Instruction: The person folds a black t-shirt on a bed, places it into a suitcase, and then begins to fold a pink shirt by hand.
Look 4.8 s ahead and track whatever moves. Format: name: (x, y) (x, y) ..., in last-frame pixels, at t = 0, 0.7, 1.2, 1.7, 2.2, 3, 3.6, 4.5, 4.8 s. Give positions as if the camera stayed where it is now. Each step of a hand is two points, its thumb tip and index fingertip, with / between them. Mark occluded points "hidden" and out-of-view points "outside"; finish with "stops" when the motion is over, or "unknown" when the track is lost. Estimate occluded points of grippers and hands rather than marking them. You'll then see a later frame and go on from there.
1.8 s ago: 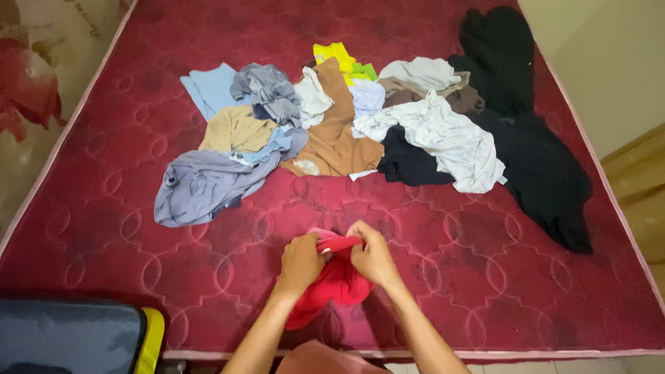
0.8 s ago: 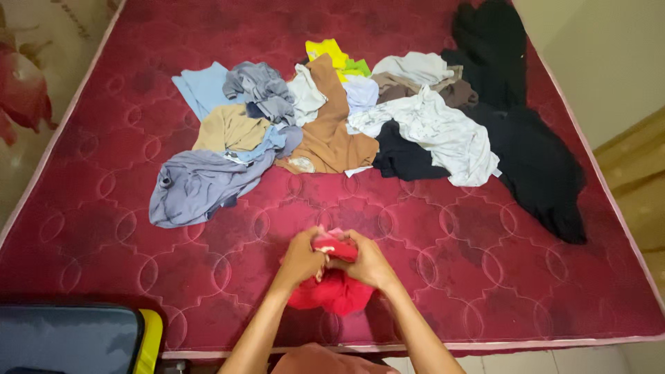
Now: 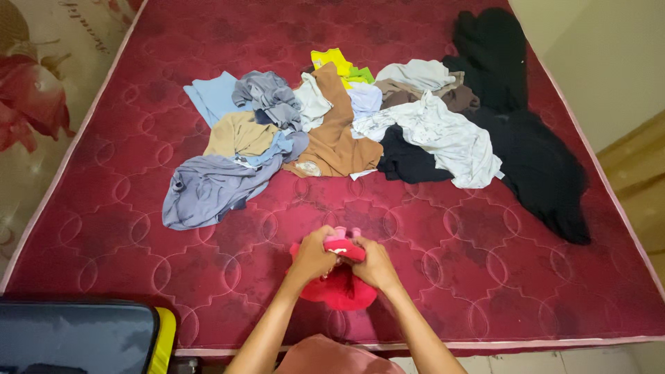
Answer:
red-pink shirt with white print: (338, 275) (341, 279) (340, 275) (356, 270) (344, 274) (334, 256) (339, 246) (318, 251) (308, 247)
left hand: (338, 245)/(336, 240) (337, 251)/(340, 239) (328, 260)/(339, 249) (349, 259)/(353, 253) (338, 236)/(351, 246) (301, 232)/(310, 235) (313, 228)/(325, 230) (313, 230)/(297, 207) (321, 241)/(308, 214)
right hand: (348, 260)/(348, 246) (359, 259)/(352, 247) (353, 260)/(355, 253) (363, 247)/(357, 241) (379, 243)/(388, 244) (397, 241)/(394, 238) (409, 232)/(417, 226) (398, 231)/(394, 230) (333, 266)/(344, 252)

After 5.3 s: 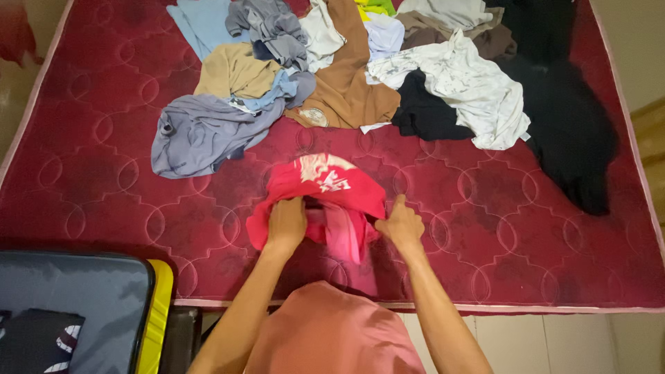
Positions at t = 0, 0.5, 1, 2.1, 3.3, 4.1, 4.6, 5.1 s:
red-pink shirt with white print: (323, 202) (334, 217) (319, 214) (338, 213) (323, 223) (314, 217) (316, 220) (341, 229)
left hand: (301, 207)/(304, 202) (319, 215)/(300, 221) (357, 207)/(363, 197) (282, 191)/(265, 185) (320, 212)/(317, 201) (319, 180)/(322, 176) (223, 156)/(219, 159) (339, 217)/(344, 205)
right hand: (382, 222)/(401, 198) (395, 207)/(398, 200) (386, 194)/(376, 192) (416, 190)/(416, 182) (358, 216)/(357, 204) (356, 211)/(354, 209) (393, 199)/(385, 196) (371, 188)/(369, 182)

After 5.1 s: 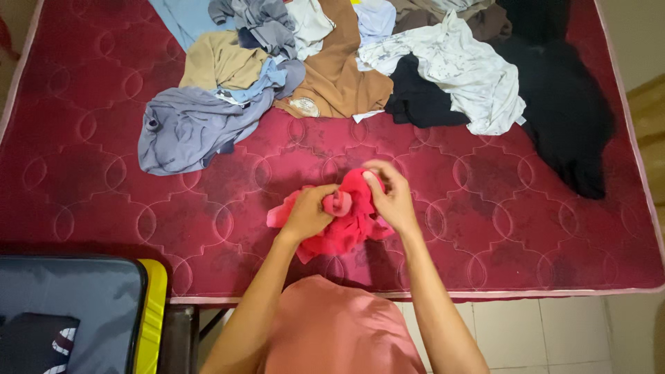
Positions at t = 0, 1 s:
red-pink shirt with white print: (338, 219) (325, 214)
left hand: (335, 207)/(340, 194) (292, 170)/(297, 175)
right hand: (368, 177)/(366, 170) (376, 216)/(375, 217)

